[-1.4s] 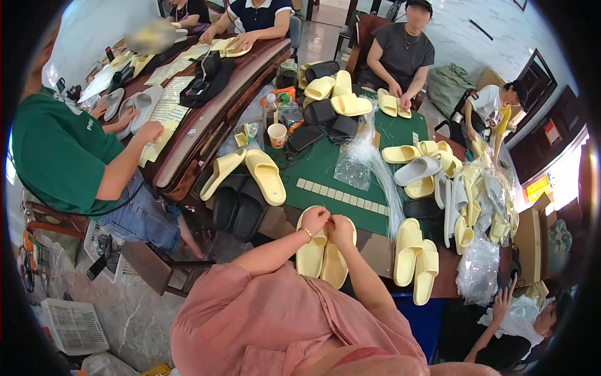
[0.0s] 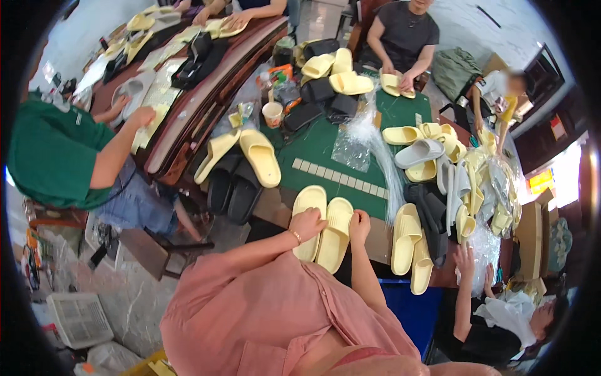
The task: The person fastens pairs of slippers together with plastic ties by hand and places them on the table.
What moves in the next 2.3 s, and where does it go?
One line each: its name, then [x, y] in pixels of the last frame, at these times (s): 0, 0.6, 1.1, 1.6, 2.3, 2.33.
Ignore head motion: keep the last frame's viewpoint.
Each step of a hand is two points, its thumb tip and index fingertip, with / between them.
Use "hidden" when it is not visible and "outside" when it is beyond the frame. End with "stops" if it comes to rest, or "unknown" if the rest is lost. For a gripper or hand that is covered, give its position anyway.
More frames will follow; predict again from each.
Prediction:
pair of pale yellow slippers: [321, 230] [322, 228] [252, 176] [242, 170] [237, 166] [237, 166]
left hand: [326, 222]/[317, 221] [330, 230]/[321, 229] [257, 174]/[251, 172] [241, 174]/[233, 167] [269, 195]/[266, 187] [275, 197]/[273, 190]
right hand: [357, 214]/[357, 211] [362, 214]/[360, 211] [361, 214]/[359, 212] [365, 224]/[363, 223] [433, 226]/[442, 223] [433, 227]/[443, 225]

